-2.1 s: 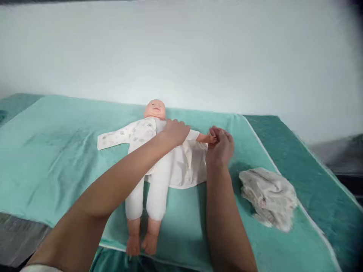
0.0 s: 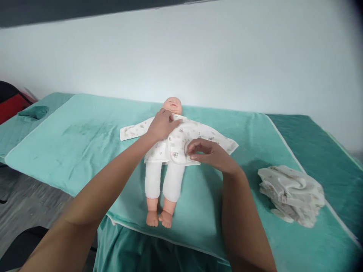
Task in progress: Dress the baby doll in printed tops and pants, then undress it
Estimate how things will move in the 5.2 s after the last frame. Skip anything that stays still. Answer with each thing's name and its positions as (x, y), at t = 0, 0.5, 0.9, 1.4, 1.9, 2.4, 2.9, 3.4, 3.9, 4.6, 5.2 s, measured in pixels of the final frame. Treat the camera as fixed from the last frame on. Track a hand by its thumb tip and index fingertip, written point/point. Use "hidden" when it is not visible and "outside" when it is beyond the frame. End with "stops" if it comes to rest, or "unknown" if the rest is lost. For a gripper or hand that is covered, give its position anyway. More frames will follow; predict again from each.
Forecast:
baby doll: (167, 151) (168, 155) (168, 155) (168, 155) (168, 155) (168, 155) (168, 155) (168, 155) (174, 145) stops
white printed baby top: (173, 140) (171, 138) (172, 139) (172, 141) (171, 140) (170, 142) (169, 143) (171, 140) (176, 131) (178, 132) (179, 134)
left hand: (179, 120)/(172, 122) (145, 154)/(148, 149) (154, 160)/(155, 149) (145, 159)/(147, 153) (143, 160)/(145, 160) (139, 159)/(144, 157) (143, 163)/(147, 166) (151, 138)/(152, 135) (164, 132)/(162, 125) (143, 129)/(140, 126) (154, 157)/(155, 147)
right hand: (190, 157)/(191, 153) (187, 158)/(184, 157) (189, 161)/(189, 157) (193, 169)/(198, 158) (179, 165)/(173, 150) (175, 123)/(180, 124) (172, 118)/(173, 118) (198, 133)/(196, 142) (196, 131)/(195, 136) (216, 134)/(222, 131) (192, 163)/(197, 154)

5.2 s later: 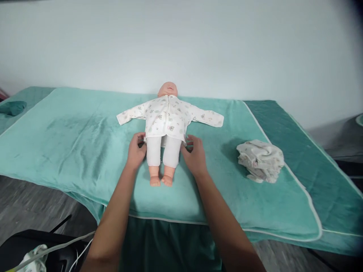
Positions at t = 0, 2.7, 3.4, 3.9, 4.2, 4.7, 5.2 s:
white printed baby top: (168, 118) (169, 117) (188, 158) stops
white printed baby pants: (260, 160) (260, 160) (243, 153) (186, 140) (169, 142) (156, 128) (126, 147)
left hand: (147, 144)/(146, 135) (115, 125)/(117, 114) (144, 151)/(153, 140) (149, 168)/(155, 148) (171, 158)/(162, 125) (132, 122)/(142, 111) (87, 107)/(79, 83)
right hand: (182, 146)/(186, 138) outside/(213, 256) (238, 158)/(249, 150) (190, 150)/(188, 133) (174, 133)/(168, 127) (174, 107)/(167, 103) (175, 122)/(157, 124)

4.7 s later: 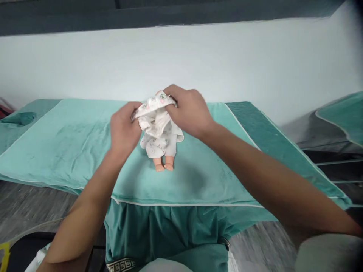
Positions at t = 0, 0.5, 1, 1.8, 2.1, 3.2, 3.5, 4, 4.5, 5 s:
white printed baby pants: (156, 119) (140, 126) (154, 136) (158, 127) (150, 134) (159, 134) (157, 135) (159, 139) (163, 149) (168, 175)
left hand: (139, 117)/(146, 109) (117, 105)/(119, 91) (166, 129)/(158, 119) (159, 107)/(151, 113) (148, 96)/(153, 105) (152, 125)/(156, 117) (156, 120)/(160, 117) (162, 118)/(161, 112) (167, 140)/(167, 138) (174, 164)/(176, 162)
right hand: (167, 105)/(162, 103) (168, 111)/(157, 115) (156, 119)/(159, 123) (164, 72)/(165, 95) (149, 128)/(152, 126) (167, 104)/(156, 116) (162, 113)/(154, 120) (167, 131)/(158, 129) (170, 134)/(165, 133) (173, 164)/(170, 161)

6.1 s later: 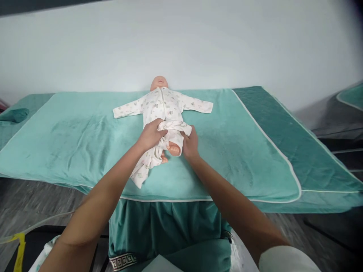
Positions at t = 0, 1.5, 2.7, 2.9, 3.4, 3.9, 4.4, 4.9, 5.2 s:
white printed baby pants: (163, 144) (161, 135) (162, 142) (161, 141) (159, 142) (159, 157) (157, 163) (155, 155) (155, 147)
left hand: (167, 131)/(165, 129) (161, 115)/(160, 119) (162, 134)/(161, 133) (156, 125)/(159, 126) (153, 133)/(156, 129) (153, 152)/(152, 146) (147, 164)/(148, 165) (144, 149)/(143, 150) (145, 134)/(141, 138)
right hand: (180, 129)/(182, 130) (167, 121)/(160, 121) (163, 126)/(158, 123) (159, 129)/(154, 125) (155, 133)/(155, 130) (157, 143)/(158, 145) (155, 150)/(159, 149) (153, 143)/(156, 144) (155, 137)/(157, 136)

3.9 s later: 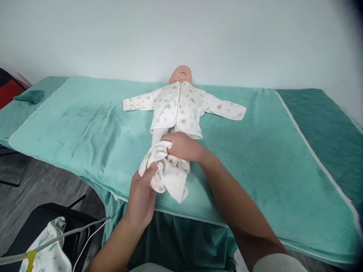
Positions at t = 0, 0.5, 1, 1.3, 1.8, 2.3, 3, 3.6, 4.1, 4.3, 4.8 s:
white printed baby top: (179, 107) (179, 107) (179, 107) (179, 107) (179, 107) (179, 107) (179, 107) (179, 107) (181, 101) (181, 98) (179, 109)
white printed baby pants: (166, 170) (162, 173) (161, 163) (163, 154) (163, 151) (162, 157) (165, 151) stops
left hand: (159, 164)/(160, 153) (151, 171)/(151, 171) (150, 153)/(148, 153) (153, 135)/(148, 138) (152, 131)/(150, 131) (147, 155)/(146, 164) (147, 139)/(145, 146) (149, 122)/(149, 121) (166, 127)/(168, 124) (157, 114)/(155, 120) (129, 116)/(128, 122)
right hand: (166, 149)/(167, 151) (163, 156)/(168, 155) (162, 149)/(165, 149) (164, 141)/(167, 140) (168, 135)/(168, 132) (164, 155)/(163, 150) (168, 143)/(169, 143) (185, 125)/(187, 126) (179, 125)/(181, 128) (186, 120)/(189, 126) (241, 126)/(243, 131)

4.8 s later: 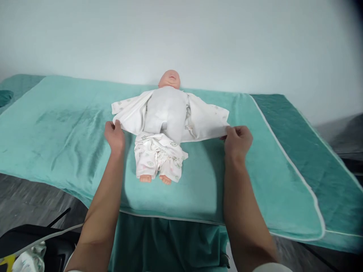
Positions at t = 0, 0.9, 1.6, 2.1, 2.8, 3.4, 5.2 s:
white printed baby top: (170, 113) (192, 113) stops
white printed baby pants: (159, 156) (158, 159) (158, 164) (157, 160) (162, 142) (161, 143) (165, 144)
left hand: (118, 121)/(117, 127) (141, 140)/(142, 142) (143, 159)/(144, 155) (143, 147)/(139, 146) (145, 112)/(141, 115) (148, 121)/(148, 122) (155, 119)/(154, 122)
right hand: (226, 128)/(227, 133) (179, 151)/(180, 150) (178, 155)/(183, 154) (179, 153)/(183, 154) (183, 112)/(188, 120) (179, 136)/(181, 134) unknown

